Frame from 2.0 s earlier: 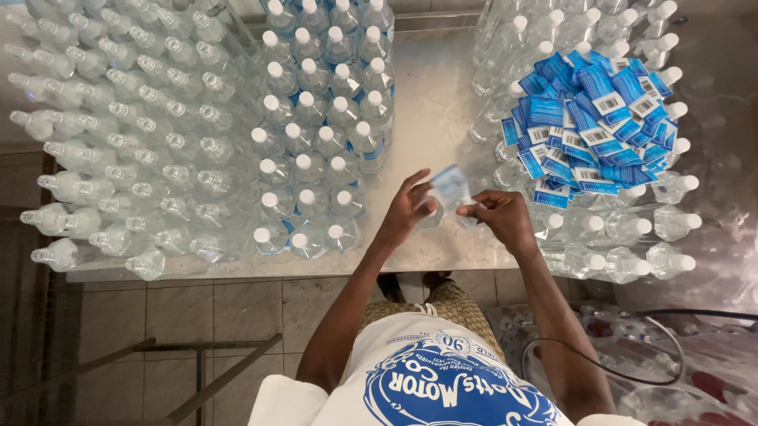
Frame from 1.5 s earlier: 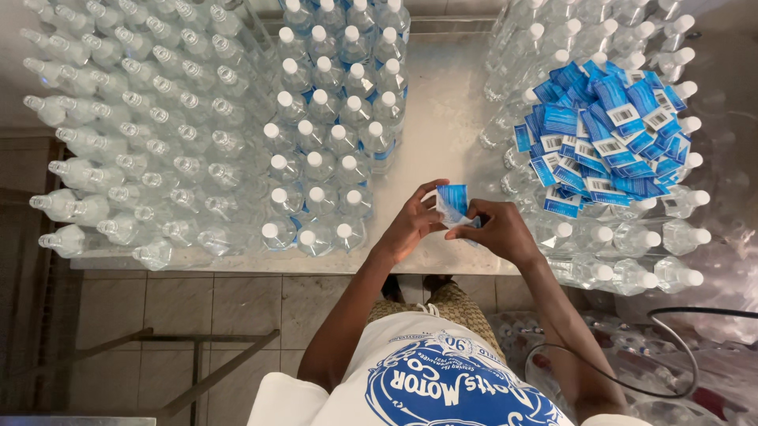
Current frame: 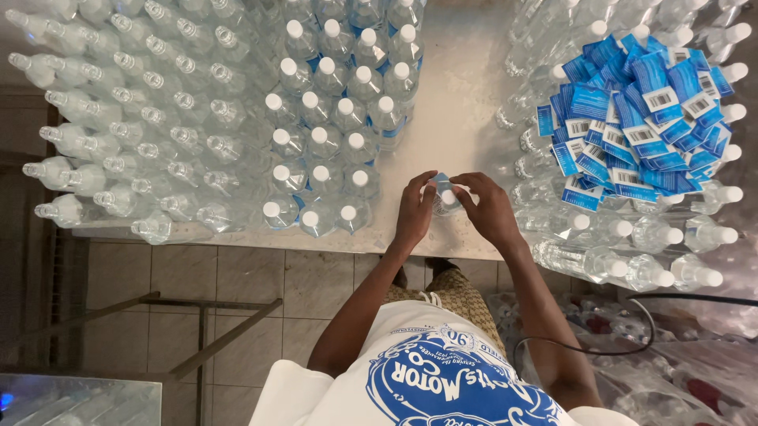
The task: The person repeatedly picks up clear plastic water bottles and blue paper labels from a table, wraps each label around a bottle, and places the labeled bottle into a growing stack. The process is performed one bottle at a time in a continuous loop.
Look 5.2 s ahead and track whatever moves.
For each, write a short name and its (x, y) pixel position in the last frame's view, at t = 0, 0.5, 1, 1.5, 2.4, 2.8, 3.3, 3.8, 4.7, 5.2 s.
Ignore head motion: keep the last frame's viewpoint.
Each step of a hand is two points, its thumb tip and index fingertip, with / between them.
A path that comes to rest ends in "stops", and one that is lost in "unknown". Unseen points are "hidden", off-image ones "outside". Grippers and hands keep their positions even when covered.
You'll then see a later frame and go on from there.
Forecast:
left hand: (433, 183)/(439, 169) (441, 184)/(440, 166) (435, 198)/(441, 171) (438, 185)/(443, 173) (430, 183)/(438, 173) (429, 182)/(443, 177) (434, 190)/(445, 175) (428, 192)/(435, 175) (430, 197)/(435, 174) (428, 209)/(433, 179)
right hand: (452, 188)/(449, 181) (440, 215)/(458, 179) (436, 216)/(466, 178) (429, 216)/(469, 179) (426, 215)/(461, 182) (431, 218)/(462, 176) (427, 218)/(466, 176) (427, 216)/(473, 177) (431, 219)/(466, 182) (432, 220)/(466, 183)

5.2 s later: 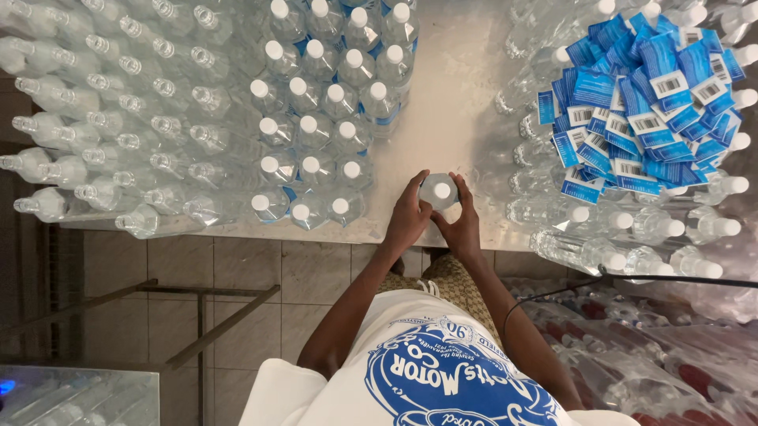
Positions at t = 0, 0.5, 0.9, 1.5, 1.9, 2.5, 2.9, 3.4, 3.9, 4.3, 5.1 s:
clear water bottle with white cap: (439, 192) (436, 190) (437, 190) (436, 190) (436, 191) (435, 192) (434, 192) (423, 188) (386, 139) stops
left hand: (422, 202)/(427, 170) (411, 189)/(422, 168) (419, 183)/(427, 166) (415, 185)/(422, 170) (413, 189)/(416, 177) (417, 205)/(413, 191) (418, 203)/(411, 189) (411, 208)/(403, 183) (410, 190)/(398, 176) (477, 187)/(479, 169) (623, 93)/(600, 112)
right hand: (427, 213)/(461, 174) (425, 209)/(455, 178) (425, 209)/(453, 176) (424, 210)/(452, 171) (424, 205)/(446, 172) (424, 205)/(441, 175) (425, 199)/(440, 174) (419, 186)/(435, 172) (385, 144)/(389, 121) (555, 155)/(556, 143) (723, 78)/(753, 62)

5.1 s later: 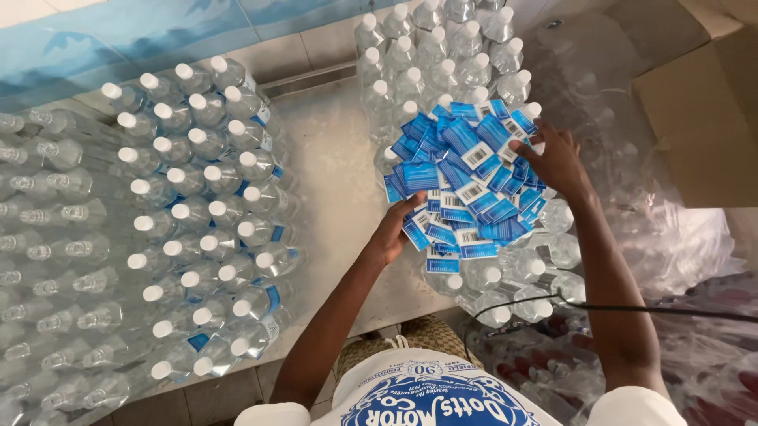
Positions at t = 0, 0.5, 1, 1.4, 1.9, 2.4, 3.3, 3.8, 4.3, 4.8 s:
pile of blue labels: (464, 180) (470, 176) (467, 181) (463, 181) (454, 181) (456, 178) (444, 60) (444, 56) (445, 88) (445, 88)
blue and white label: (515, 125) (487, 107) (489, 107) (491, 111) (524, 118) (511, 150) (491, 21) (505, 22) (468, 95) (340, 302)
left hand: (428, 189)/(425, 202) (462, 181)/(445, 171) (457, 179)/(443, 175) (453, 184)/(438, 179) (436, 183)/(423, 175) (446, 181)/(434, 179) (431, 55)/(417, 48) (416, 45)/(392, 41) (453, 119)/(427, 80) (326, 301)/(325, 285)
right hand: (513, 144)/(534, 122) (504, 156)/(515, 132) (479, 182)/(485, 157) (495, 124)/(492, 98) (531, 114)/(530, 128) (495, 155)/(490, 154) (480, 26)/(476, 24) (496, 20)/(502, 31) (489, 94)/(492, 99) (421, 254)/(431, 235)

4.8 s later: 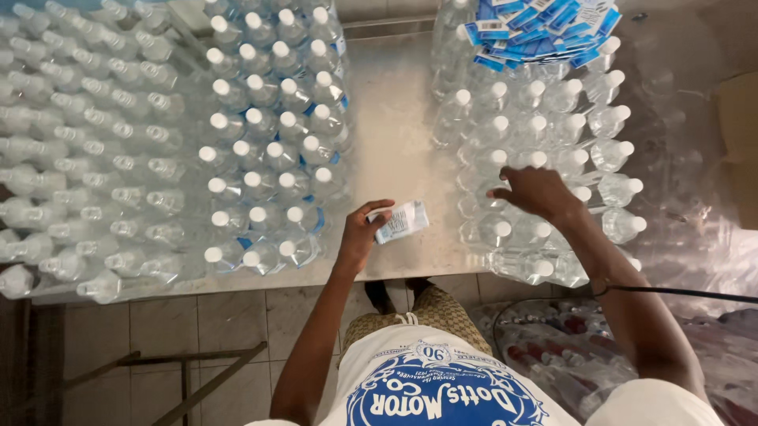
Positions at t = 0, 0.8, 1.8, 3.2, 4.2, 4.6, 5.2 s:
blue and white label: (400, 221) (377, 259) (396, 259) (412, 226) (402, 199) (405, 203) hidden
clear water bottle with white cap: (483, 198) (405, 209) (395, 213) (395, 213) (405, 209) stops
left hand: (390, 214)/(392, 201) (369, 252)/(370, 244) (393, 260)/(391, 227) (384, 227)/(392, 225) (395, 214)/(395, 178) (396, 215)/(395, 186) (404, 217)/(395, 188)
right hand: (491, 194)/(504, 181) (410, 207)/(415, 194) (406, 258)/(418, 255) (431, 211)/(430, 214) (395, 222)/(416, 183) (399, 231)/(435, 188) (401, 228)/(432, 187)

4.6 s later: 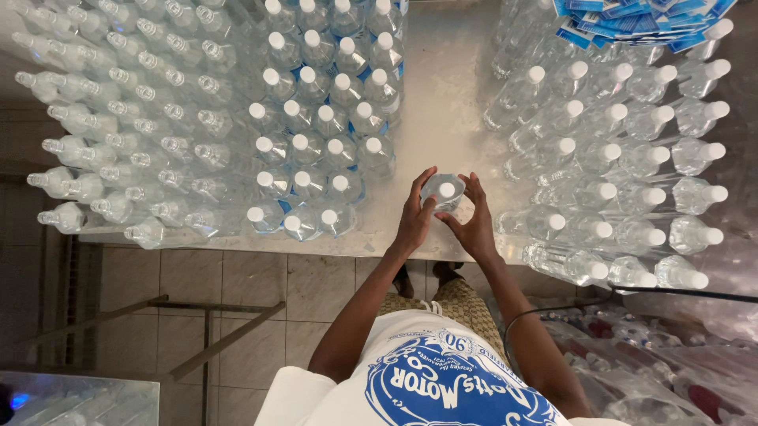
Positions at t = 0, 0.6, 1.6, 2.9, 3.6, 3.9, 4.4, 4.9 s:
clear water bottle with white cap: (444, 193) (443, 193) (443, 196) (405, 194) (378, 188) stops
clear water bottle with white cap: (532, 222) (532, 222) (532, 222) (532, 222) (532, 222) (532, 222) (510, 220) (451, 210)
blue and white label: hidden hidden hidden hidden hidden hidden (555, 101) (477, 175)
left hand: (433, 199)/(433, 169) (440, 201)/(432, 170) (448, 210)/(427, 177) (397, 224)/(380, 212) (431, 222)/(427, 212) (540, 247)/(533, 203) (525, 238)/(522, 208) (460, 230)/(457, 193)
right hand: (434, 215)/(476, 173) (433, 212)/(470, 171) (430, 212)/(460, 180) (401, 195)/(406, 177) (551, 62)/(569, 40) (576, 36)/(584, 36) (588, 97)/(584, 90) (500, 161)/(503, 165)

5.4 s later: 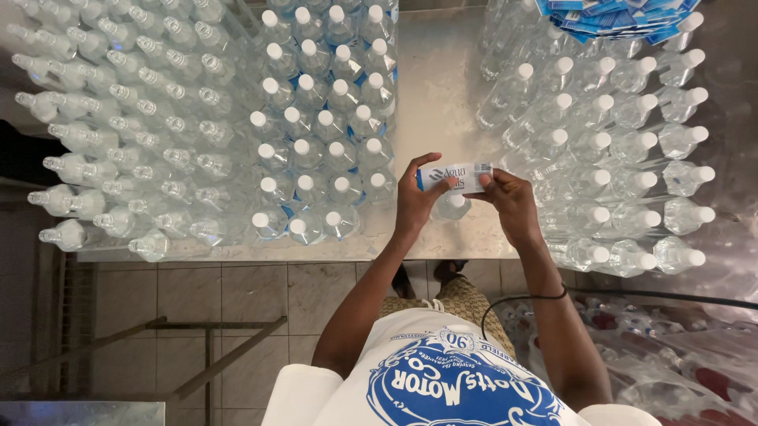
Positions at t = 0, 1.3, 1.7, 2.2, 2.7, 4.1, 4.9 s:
blue and white label: (454, 179) (454, 203) (443, 200) (471, 207) (467, 211) (450, 193) hidden
left hand: (455, 183)/(436, 154) (453, 202)/(438, 205) (459, 194)/(447, 193) (469, 223)/(456, 193) (450, 207)/(450, 201) (445, 204)/(442, 175) (434, 204)/(439, 185)
right hand: (481, 174)/(472, 175) (472, 203)/(466, 197) (452, 228)/(460, 179) (493, 200)/(500, 171) (470, 211)/(470, 185) (443, 234)/(472, 178) (440, 220)/(482, 180)

